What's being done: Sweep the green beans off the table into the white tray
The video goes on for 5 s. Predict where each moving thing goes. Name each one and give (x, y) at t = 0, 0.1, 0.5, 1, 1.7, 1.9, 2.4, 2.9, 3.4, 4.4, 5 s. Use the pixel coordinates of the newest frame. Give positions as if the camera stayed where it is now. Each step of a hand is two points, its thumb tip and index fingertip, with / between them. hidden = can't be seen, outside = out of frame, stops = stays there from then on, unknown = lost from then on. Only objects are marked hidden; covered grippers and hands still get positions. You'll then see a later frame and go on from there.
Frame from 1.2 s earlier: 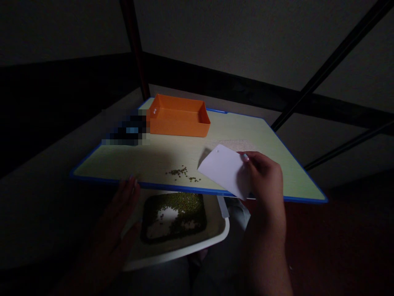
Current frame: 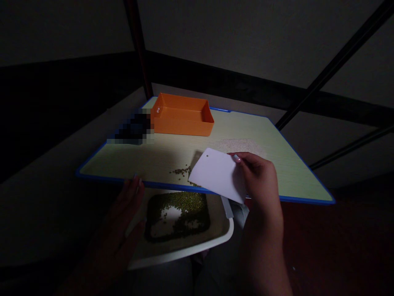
white plastic scraper card: (218, 174) (218, 174) (214, 177) (229, 185) (212, 185) (210, 188) (209, 177) (203, 157) (204, 152) (196, 166) (213, 144)
right hand: (236, 159)/(227, 155) (235, 159)/(226, 156) (230, 161)/(222, 159) (258, 194)/(247, 186) (243, 207)/(226, 197) (243, 210)/(226, 199) (236, 198)/(223, 187) (220, 174)/(210, 166) (223, 165)/(213, 160) (225, 170)/(207, 168) (228, 155)/(220, 147)

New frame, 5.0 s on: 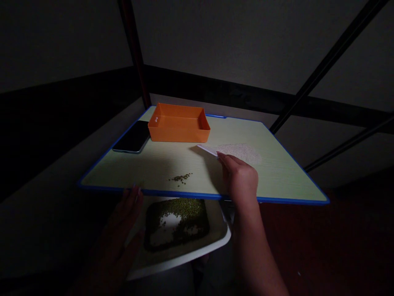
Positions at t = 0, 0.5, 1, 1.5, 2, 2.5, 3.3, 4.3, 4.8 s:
white plastic scraper card: (209, 150) (202, 166) (213, 177) (206, 174) (215, 181) (217, 187) (211, 188) (189, 190) (211, 183)
right hand: (224, 161)/(216, 154) (226, 172)/(213, 169) (240, 179)/(228, 180) (232, 177)/(221, 176) (240, 183)/(228, 183) (245, 189)/(231, 189) (241, 186)/(228, 187) (214, 206)/(204, 198) (238, 196)/(227, 193)

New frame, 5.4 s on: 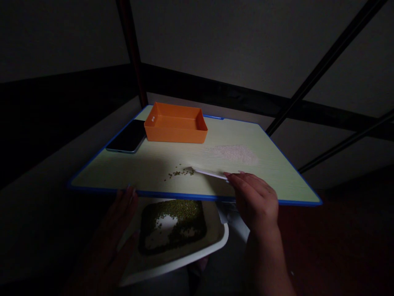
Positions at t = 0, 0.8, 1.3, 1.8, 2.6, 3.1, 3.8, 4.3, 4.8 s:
white plastic scraper card: (211, 173) (228, 185) (214, 172) (223, 181) (222, 192) (220, 187) (208, 187) (212, 185) (218, 192)
right hand: (234, 183)/(226, 178) (253, 194)/(244, 188) (239, 186)/(228, 179) (249, 191)/(240, 187) (250, 199)/(240, 197) (246, 196)/(236, 192) (237, 202)/(226, 196) (241, 195)/(230, 189) (244, 197)/(235, 195)

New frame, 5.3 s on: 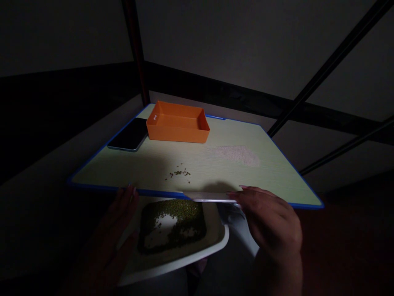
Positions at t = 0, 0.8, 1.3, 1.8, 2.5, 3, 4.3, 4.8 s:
white plastic scraper card: (212, 197) (213, 180) (210, 176) (211, 198) (207, 192) (220, 188) (226, 196) (195, 197)
right hand: (243, 206)/(231, 205) (237, 173)/(222, 168) (234, 167)/(223, 167) (240, 212)/(226, 205) (237, 206)/(223, 199) (246, 204)/(237, 192) (254, 206)/(244, 198) (228, 221)/(210, 208)

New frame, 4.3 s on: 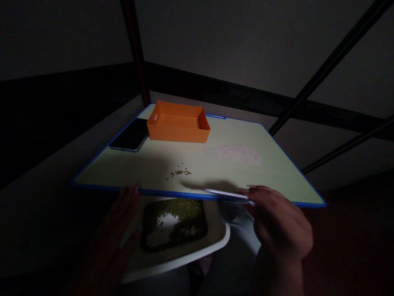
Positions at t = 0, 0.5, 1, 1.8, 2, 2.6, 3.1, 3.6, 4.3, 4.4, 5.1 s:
white plastic scraper card: (227, 195) (195, 196) (202, 186) (219, 175) (221, 174) (234, 165) (232, 173) (233, 170) (218, 164) (217, 160) (198, 154)
right hand: (254, 205)/(244, 197) (228, 220)/(211, 207) (227, 209)/(214, 197) (238, 198)/(224, 185) (244, 196)/(230, 185) (259, 179)/(248, 172) (263, 187)/(249, 178) (260, 184)/(248, 175) (241, 179)/(229, 171) (239, 174)/(227, 167) (219, 164)/(207, 158)

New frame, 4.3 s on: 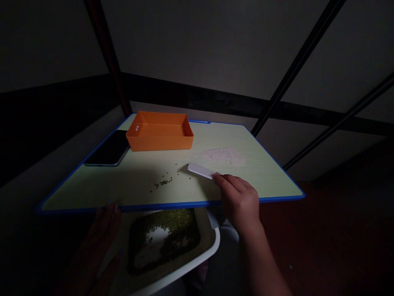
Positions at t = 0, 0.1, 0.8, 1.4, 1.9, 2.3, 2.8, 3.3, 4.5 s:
white plastic scraper card: (201, 171) (201, 167) (181, 163) (175, 184) (187, 172) (157, 186) (175, 188) (223, 178) (208, 179)
small pile of green beans: (165, 181) (165, 181) (165, 181) (160, 190) (164, 194) (166, 194) (163, 197) (168, 195) (165, 196)
right hand: (224, 184)/(213, 177) (223, 179)/(211, 173) (202, 171)/(191, 166) (203, 189)/(188, 188) (211, 179)/(197, 175) (185, 189)/(171, 189) (206, 193)/(188, 193) (241, 167)/(233, 163) (225, 165)/(218, 164)

